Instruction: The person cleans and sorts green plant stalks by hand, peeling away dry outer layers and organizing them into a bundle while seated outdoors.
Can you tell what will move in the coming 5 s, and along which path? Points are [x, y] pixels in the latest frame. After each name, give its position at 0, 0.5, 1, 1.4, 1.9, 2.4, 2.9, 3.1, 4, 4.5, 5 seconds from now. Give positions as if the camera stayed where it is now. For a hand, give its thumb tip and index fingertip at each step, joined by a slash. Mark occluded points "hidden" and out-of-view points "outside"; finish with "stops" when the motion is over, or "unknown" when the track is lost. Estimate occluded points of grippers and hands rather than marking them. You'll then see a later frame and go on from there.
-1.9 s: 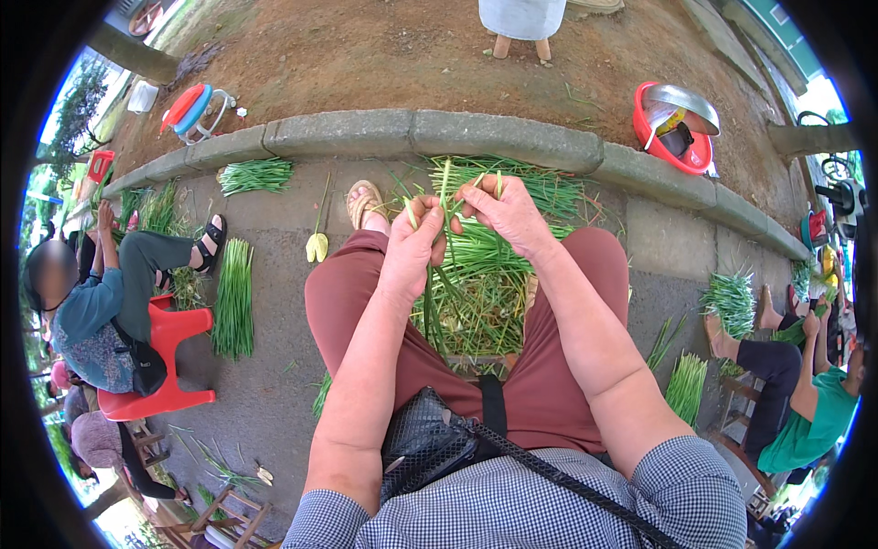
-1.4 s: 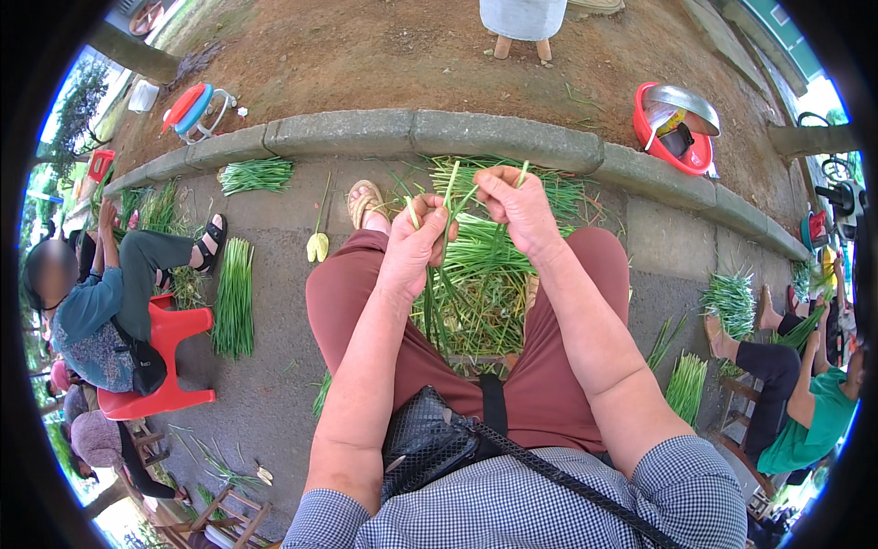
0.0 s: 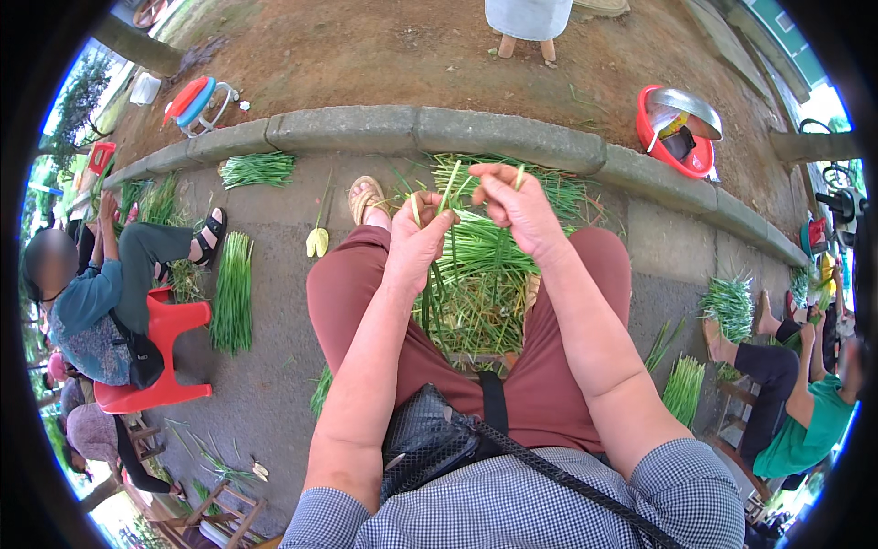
left hand: [450, 211]/[442, 202] [454, 213]/[448, 207] [441, 207]/[444, 213] [428, 202]/[435, 208] [443, 208]/[451, 222] [441, 208]/[446, 218] [445, 209]/[451, 221] [444, 208]/[450, 221] [445, 207]/[453, 219] [442, 211]/[440, 211] [451, 215]/[446, 212]
right hand: [491, 170]/[478, 178] [460, 200]/[461, 201] [505, 164]/[503, 168] [457, 237]/[471, 239] [460, 192]/[453, 198] [458, 195]/[458, 201] [458, 201]/[456, 204] [458, 201]/[457, 204] [468, 188]/[467, 194] [512, 166]/[514, 170] [468, 186]/[463, 211]

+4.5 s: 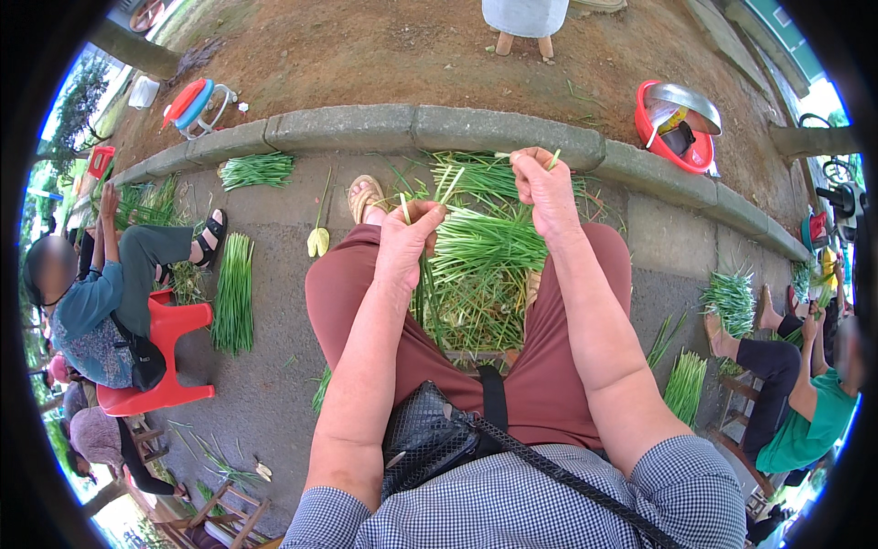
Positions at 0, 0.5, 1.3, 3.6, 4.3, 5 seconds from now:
bunch of green stalks: [427, 242] [436, 221] [428, 243] [566, 162] [567, 179] [569, 195]
left hand: [440, 208]/[438, 208] [449, 212]/[444, 209] [443, 208]/[439, 209] [377, 172]/[383, 167] [434, 185]/[435, 172] [413, 182]/[414, 180]
right hand: [510, 162]/[512, 166] [466, 183]/[461, 208] [491, 163]/[485, 178] [675, 189]/[665, 206] [682, 183]/[675, 201] [678, 177]/[672, 196]

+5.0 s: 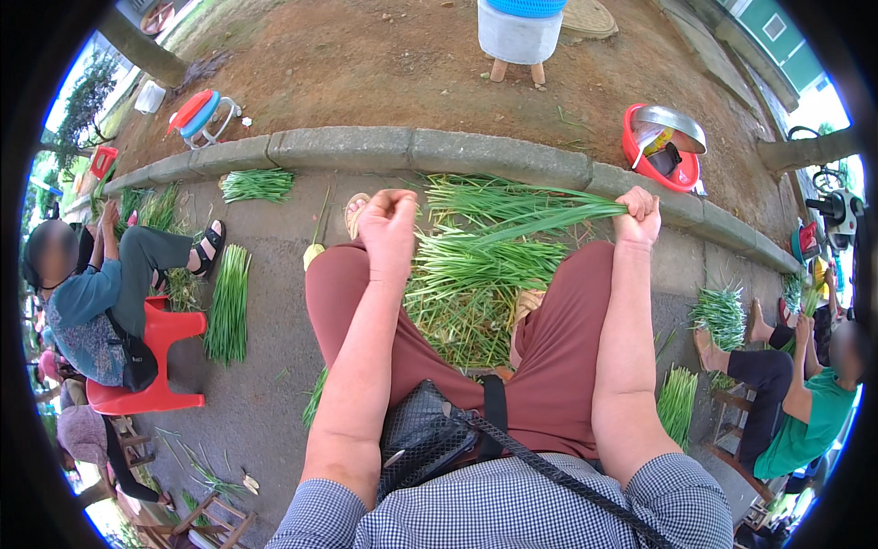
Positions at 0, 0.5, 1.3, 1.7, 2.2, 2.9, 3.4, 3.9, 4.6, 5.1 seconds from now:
bunch of green stalks: [556, 214] [570, 212] [566, 214] [564, 208] [567, 182] [549, 190] [542, 211] [539, 211] stops
left hand: [409, 197]/[410, 196] [422, 201]/[420, 199] [450, 219]/[455, 224] [421, 203]/[422, 206] [409, 198]/[400, 211] [435, 195]/[429, 180] [434, 199]/[431, 189] [441, 203]/[439, 185] [439, 203]/[439, 192] [435, 205]/[433, 201]
right hand: [660, 193]/[654, 211] [667, 194]/[663, 212] [666, 194]/[661, 211] [663, 195]/[658, 212] [650, 219]/[648, 220] [640, 211]/[636, 214] [637, 200]/[633, 207] stops

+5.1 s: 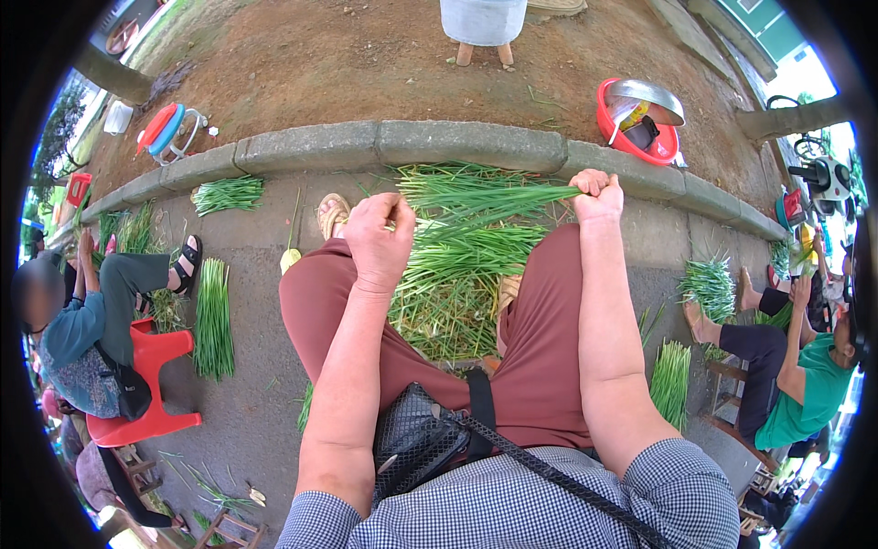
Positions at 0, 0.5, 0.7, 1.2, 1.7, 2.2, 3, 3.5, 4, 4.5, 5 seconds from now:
bunch of green stalks: [510, 202] [525, 170] [534, 169] [618, 213] [589, 334] [577, 329] hidden hidden hidden hidden hidden
bunch of green stalks: hidden hidden hidden hidden hidden hidden hidden hidden hidden [434, 195] [470, 155]
left hand: [400, 202]/[398, 198] [353, 189]/[355, 194] [353, 191]/[353, 189] [371, 203]/[370, 192] [393, 213]/[393, 205] [410, 224]/[411, 217] [412, 152]/[403, 144] [382, 153]/[375, 149] [367, 158]/[353, 156] [366, 162]/[352, 158] [374, 162]/[361, 153]
right hand: [615, 175]/[605, 183] [621, 189]/[615, 193] [632, 190]/[622, 194] [630, 161]/[617, 167] [602, 286]/[609, 295] [585, 300]/[602, 296] [584, 310]/[589, 312] [537, 212]/[542, 208] [431, 184]/[437, 177] [445, 194]/[447, 185] [465, 161]/[465, 155]

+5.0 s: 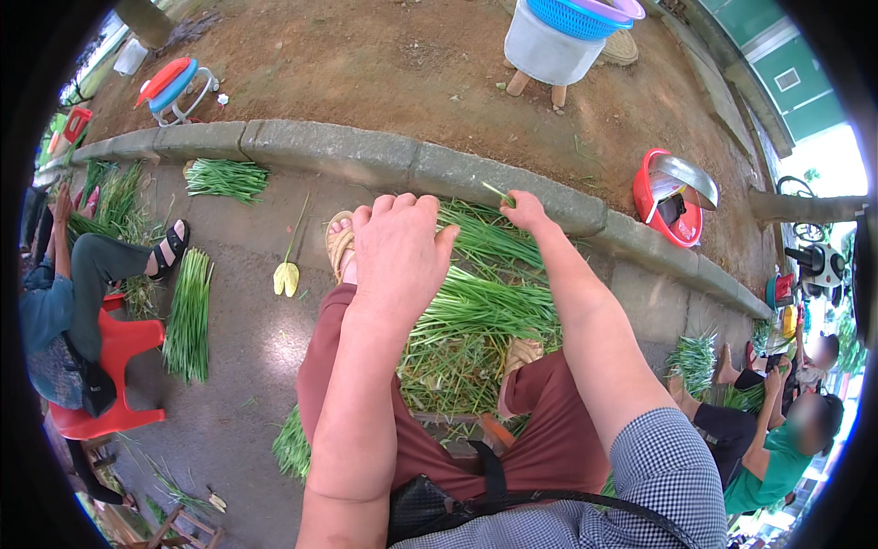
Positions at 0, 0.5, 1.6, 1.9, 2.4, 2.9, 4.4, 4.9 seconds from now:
bunch of green stalks: [510, 203] [466, 227] [559, 207] [575, 247] [536, 242] [547, 238] [441, 312] [479, 328]
left hand: [446, 231]/[428, 211] [457, 261]/[441, 234] [494, 259]/[487, 221] [524, 238]/[510, 208] [520, 248]/[519, 244] [527, 288]/[527, 215] [450, 312]/[453, 293] [493, 328]/[487, 320]
right hand: [504, 209]/[505, 202] [461, 233]/[459, 223] [578, 156]/[566, 153] [612, 201]/[589, 190] [573, 182]/[552, 173] [588, 180]/[573, 176] [501, 332]/[502, 314] [567, 287]/[581, 264]

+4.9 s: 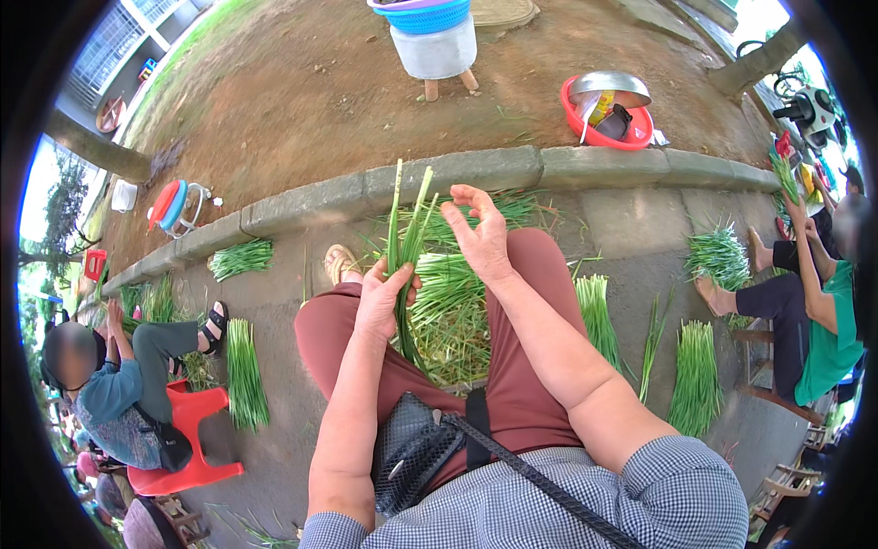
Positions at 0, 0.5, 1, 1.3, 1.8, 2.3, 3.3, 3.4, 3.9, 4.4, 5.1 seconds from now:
bunch of green stalks: [402, 268] [391, 272] [365, 275] [371, 275] [389, 268] [390, 269] [380, 271] [378, 271] [382, 272] [389, 272] [382, 274]
left hand: [411, 264]/[408, 261] [399, 262]/[399, 257] [359, 259]/[363, 267] [364, 256]/[372, 268] [397, 259]/[396, 263] [399, 261]/[396, 263] [387, 261]/[385, 268] [384, 260]/[383, 267] [396, 267]/[389, 265] [404, 268]/[401, 264] [395, 265]/[394, 265]
right hand: [445, 209]/[458, 190] [453, 205]/[457, 202] [456, 225]/[456, 222] [431, 265]/[434, 255] [430, 226]/[432, 206] [428, 235]/[426, 225] [464, 200]/[461, 199] [465, 201]/[461, 199] [433, 218]/[436, 232] [436, 224]/[432, 227] [440, 225]/[438, 231]

